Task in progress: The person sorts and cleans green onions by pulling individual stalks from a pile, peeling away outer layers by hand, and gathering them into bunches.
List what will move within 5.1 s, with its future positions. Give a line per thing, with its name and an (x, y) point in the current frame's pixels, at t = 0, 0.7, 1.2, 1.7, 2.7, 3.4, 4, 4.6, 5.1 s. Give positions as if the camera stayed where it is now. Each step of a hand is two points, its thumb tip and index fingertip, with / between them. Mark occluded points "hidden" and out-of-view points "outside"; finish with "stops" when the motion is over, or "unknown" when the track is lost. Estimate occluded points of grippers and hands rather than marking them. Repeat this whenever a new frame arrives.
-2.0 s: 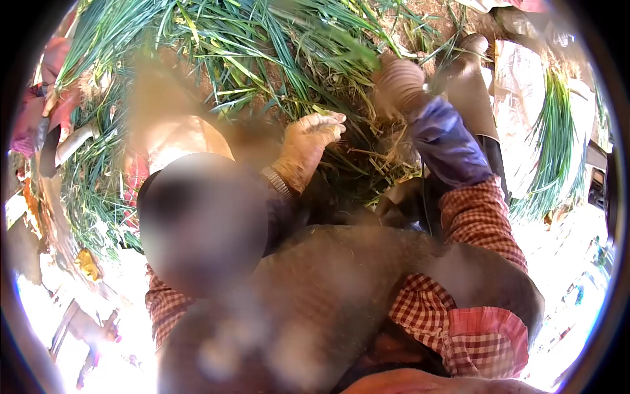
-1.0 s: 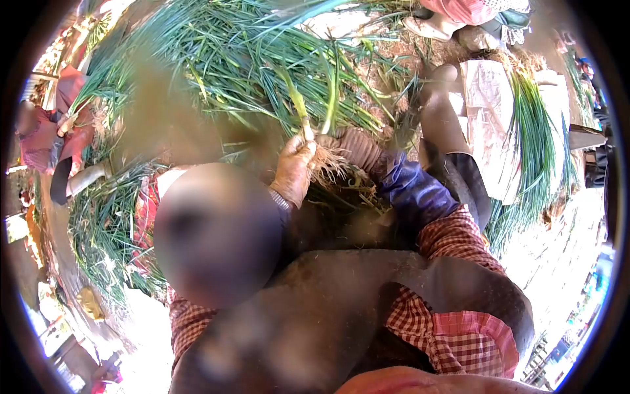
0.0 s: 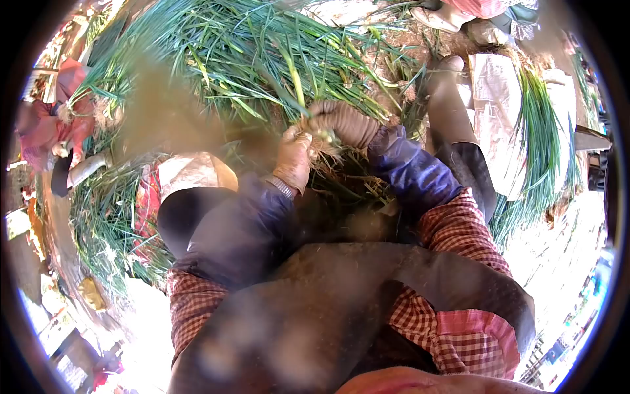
bunch of green onions: (299, 98) (293, 107) (299, 109) (273, 108) (286, 109) (276, 110) (272, 121) (303, 117) (300, 117)
left hand: (312, 132)/(314, 125) (318, 136)/(322, 131) (324, 143)/(324, 140) (300, 128)/(301, 124) (307, 139)/(312, 135) (314, 136)/(318, 133) (297, 131)/(312, 130) (326, 147)/(323, 134) (329, 148)/(329, 144)
right hand: (313, 120)/(312, 121) (323, 89)/(322, 91) (327, 88)/(324, 91) (315, 97)/(308, 122) (309, 135)/(308, 134) (370, 122)/(370, 114) (345, 114)/(343, 125) (345, 88)/(341, 100) (336, 91)/(342, 90)

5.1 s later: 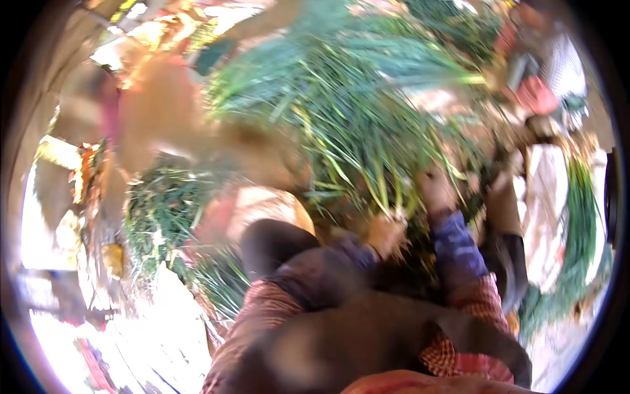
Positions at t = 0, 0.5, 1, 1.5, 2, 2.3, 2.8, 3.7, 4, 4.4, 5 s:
left hand: (403, 220)/(403, 217) (397, 214)/(399, 211) (393, 210)/(402, 208) (388, 202)/(397, 197) (395, 212)/(397, 214) (388, 209)/(395, 210) (399, 215)/(404, 218) (400, 216)/(403, 217) (399, 217)/(403, 217) (401, 210)/(410, 212) (398, 214)/(401, 214)
right hand: (418, 174)/(423, 174) (411, 178)/(412, 177) (399, 231)/(397, 230) (406, 275)/(406, 272) (401, 212)/(401, 212) (402, 225)/(400, 225) (402, 204)/(401, 203) (422, 173)/(416, 171) (420, 180)/(415, 179) (426, 190)/(427, 188) (413, 180)/(406, 182)

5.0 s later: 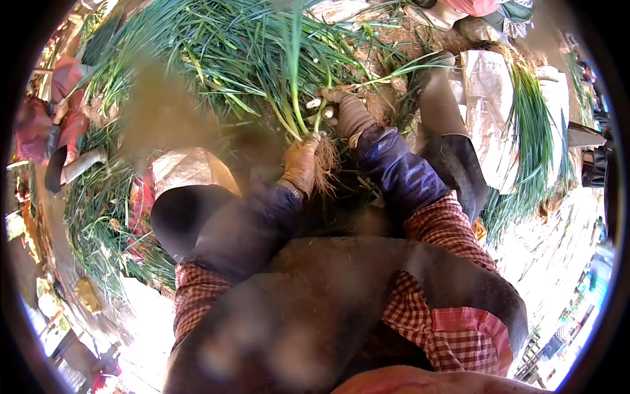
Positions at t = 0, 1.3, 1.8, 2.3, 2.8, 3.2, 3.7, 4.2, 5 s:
bunch of green onions: (297, 113) (297, 113) (290, 114) (304, 125) (272, 119) (270, 117) (281, 120) (291, 108) (301, 108)
green onion stalks: hidden hidden hidden hidden hidden (327, 87) (319, 101) hidden hidden
left hand: (315, 135)/(320, 134) (310, 132)/(320, 133) (310, 132)/(317, 128) (321, 152)/(329, 142) (305, 135)/(305, 129) (301, 127)/(307, 125) (312, 134)/(319, 125) (327, 135)/(332, 131) (322, 132)/(328, 123)
right hand: (324, 93)/(316, 97) (326, 102)/(317, 85) (350, 152)/(341, 140) (329, 154)/(321, 145) (343, 125)/(347, 121) (349, 106)/(350, 100) (331, 121)/(316, 122) (310, 106)/(317, 122) (350, 109)/(347, 109)

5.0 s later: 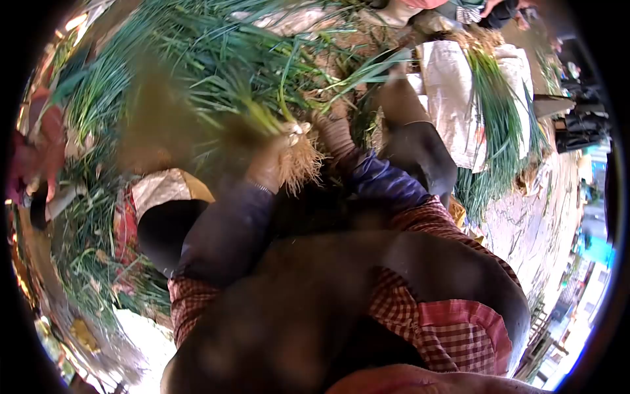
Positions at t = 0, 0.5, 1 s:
left hand: (290, 136)/(295, 127) (300, 147)/(302, 134) (289, 141)/(290, 128)
right hand: (313, 111)/(311, 112) (295, 111)/(288, 112) (301, 131)/(298, 132)

